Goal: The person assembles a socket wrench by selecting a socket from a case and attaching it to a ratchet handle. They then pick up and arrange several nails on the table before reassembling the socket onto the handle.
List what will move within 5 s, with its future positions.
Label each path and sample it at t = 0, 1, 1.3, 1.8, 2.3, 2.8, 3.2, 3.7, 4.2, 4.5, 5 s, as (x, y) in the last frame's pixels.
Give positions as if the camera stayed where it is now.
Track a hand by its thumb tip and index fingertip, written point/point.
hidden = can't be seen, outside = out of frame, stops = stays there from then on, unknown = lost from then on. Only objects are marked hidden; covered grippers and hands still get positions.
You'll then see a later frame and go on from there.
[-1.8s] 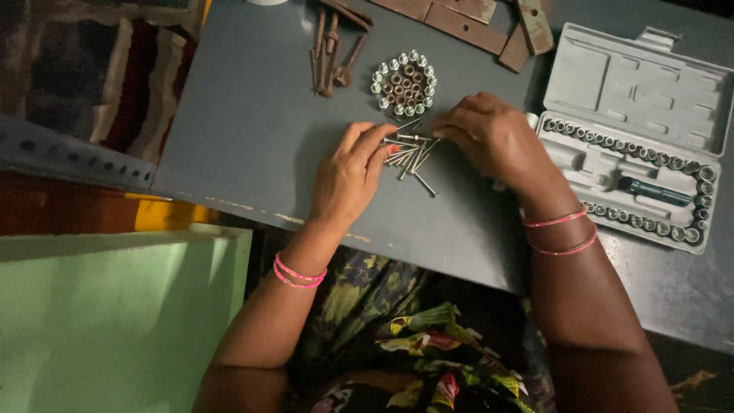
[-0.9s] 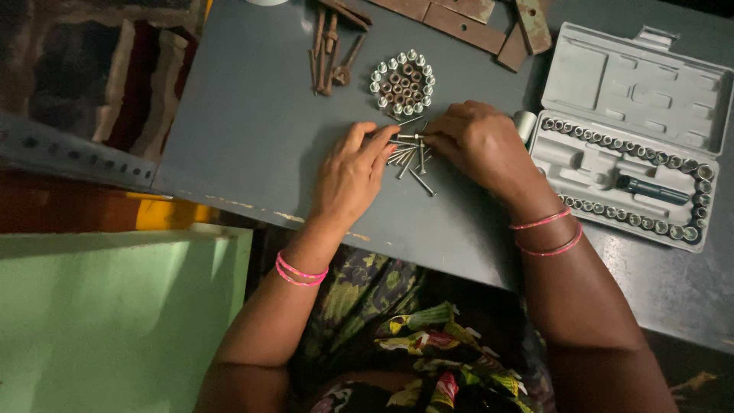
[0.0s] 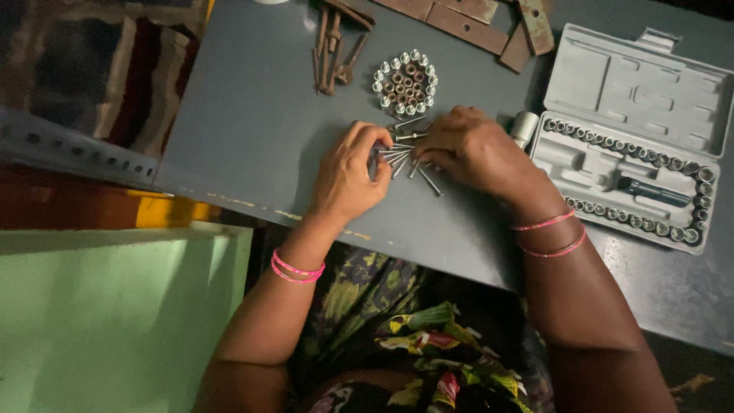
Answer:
silver rivet nail: (429, 181) (424, 168) (418, 174) (459, 105) stops
silver rivet nail: (408, 137) (408, 137) (408, 137) (408, 137) (408, 137) (413, 131) (428, 119) (451, 103) (472, 88) stops
left hand: (381, 157)/(383, 140) (386, 151)/(382, 145) (391, 155)/(385, 146) (389, 148)/(384, 138) (397, 147)/(391, 125) (397, 146)/(384, 129) (391, 143)/(389, 133) (399, 147)/(389, 116) (405, 149)/(403, 130) stops
right hand: (425, 160)/(421, 152) (434, 177)/(431, 160) (436, 182)/(430, 168) (459, 109)/(460, 88) (478, 91)/(486, 72) (453, 104)/(455, 91) (444, 116)/(447, 102) (444, 109)/(446, 101) (480, 92)/(480, 78) (473, 93)/(472, 78) (508, 79)/(510, 56)

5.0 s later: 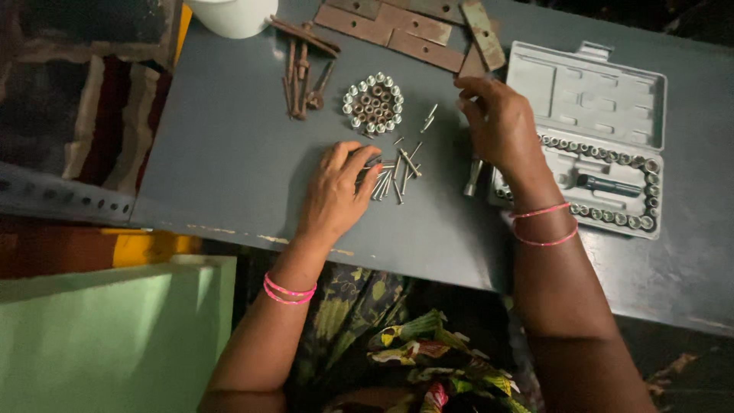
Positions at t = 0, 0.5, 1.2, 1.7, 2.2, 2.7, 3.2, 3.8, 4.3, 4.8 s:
large silver socket: (483, 137) (483, 137) (450, 170) (449, 277) (540, 378) (536, 337) (492, 274) (548, 331) (519, 323) (486, 293)
steel socket extension bar: (473, 178) (473, 178) (492, 225) (509, 347) outside hidden hidden hidden hidden hidden
left hand: (379, 169)/(374, 149) (376, 165)/(372, 145) (387, 187)/(392, 171) (391, 205)/(439, 223) (549, 346)/(574, 290) (547, 271)/(554, 258) (482, 230)/(493, 210) (552, 267)/(563, 254) (500, 253)/(523, 258) (451, 218)/(481, 229)
right hand: (463, 102)/(462, 83) (466, 191)/(479, 167) (476, 202)/(487, 194) (462, 279)/(480, 271) (509, 337)/(507, 298) (486, 295)/(497, 273) (483, 284)/(497, 278) (502, 271)/(524, 269) (494, 276)/(508, 267) (471, 284)/(488, 270)

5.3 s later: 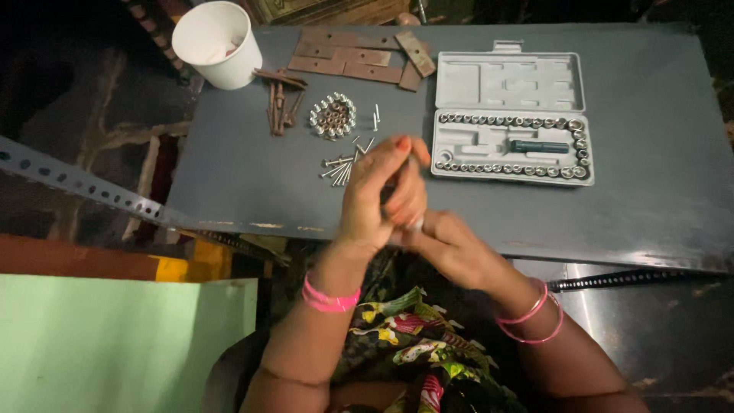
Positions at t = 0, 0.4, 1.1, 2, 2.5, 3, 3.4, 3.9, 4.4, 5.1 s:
large silver socket: (411, 218) (408, 211) (401, 196) (390, 198) (336, 182) (382, 202) (362, 193) (278, 175) (396, 219) (393, 196)
steel socket extension bar: hidden hidden hidden (409, 207) (412, 208) (404, 210) (401, 212) (390, 239) (447, 203) (425, 197)
left hand: (397, 148)/(418, 165) (428, 166)/(436, 195) (411, 162)/(425, 202) (339, 124)/(361, 149) (291, 125)/(291, 142) (329, 128)/(347, 157) (318, 144)/(363, 152) (213, 144)/(275, 150) (362, 237)/(412, 150) (378, 171)/(330, 126)
right hand: (403, 235)/(409, 241) (406, 235)/(398, 228) (397, 244)/(410, 260) (419, 219)/(430, 233) (429, 221)/(436, 236) (415, 223)/(427, 227) (411, 219)/(417, 240) (399, 249)/(409, 242) (447, 213)/(442, 197) (429, 204)/(430, 182)

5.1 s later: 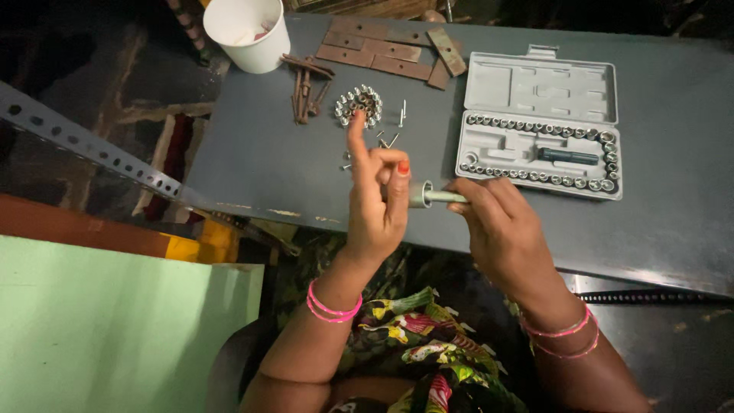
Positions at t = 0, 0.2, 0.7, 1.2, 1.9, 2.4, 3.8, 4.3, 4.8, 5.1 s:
large silver socket: (415, 194) (393, 188) (422, 187) (444, 173) (444, 174) (448, 162) (455, 162) (449, 159) (447, 162) (447, 167)
steel socket extension bar: (448, 197) (430, 203) hidden hidden hidden hidden hidden hidden hidden (441, 201)
left hand: (402, 168)/(357, 120) (398, 165)/(338, 113) (396, 167)/(441, 130) (439, 182)/(457, 135) (433, 182)/(429, 105) (439, 171)/(437, 101) (449, 160)/(442, 102) (435, 166)/(447, 109) (435, 169)/(452, 117) (438, 165)/(458, 122)
right hand: (452, 204)/(455, 182) (434, 216)/(435, 200) (425, 218)/(415, 229) (444, 205)/(426, 206) (449, 206)/(440, 222) (456, 195)/(444, 210) (459, 197)/(447, 207) (458, 194)/(444, 205) (454, 197)/(444, 212) (447, 199)/(434, 192)

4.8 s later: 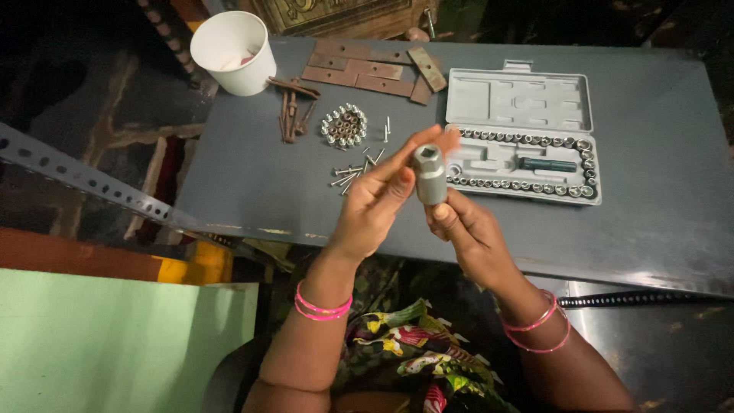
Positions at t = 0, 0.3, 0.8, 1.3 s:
large silver socket: (430, 174) (429, 179) (362, 154) (381, 175)
steel socket extension bar: hidden (427, 211) (417, 195) (452, 183)
left hand: (416, 182)/(431, 132) (420, 178)/(438, 136) (348, 153)/(362, 129) (360, 163)/(383, 153)
right hand: (439, 207)/(430, 222) (432, 209)/(420, 203) (417, 208)/(430, 199) (460, 191)/(461, 175)

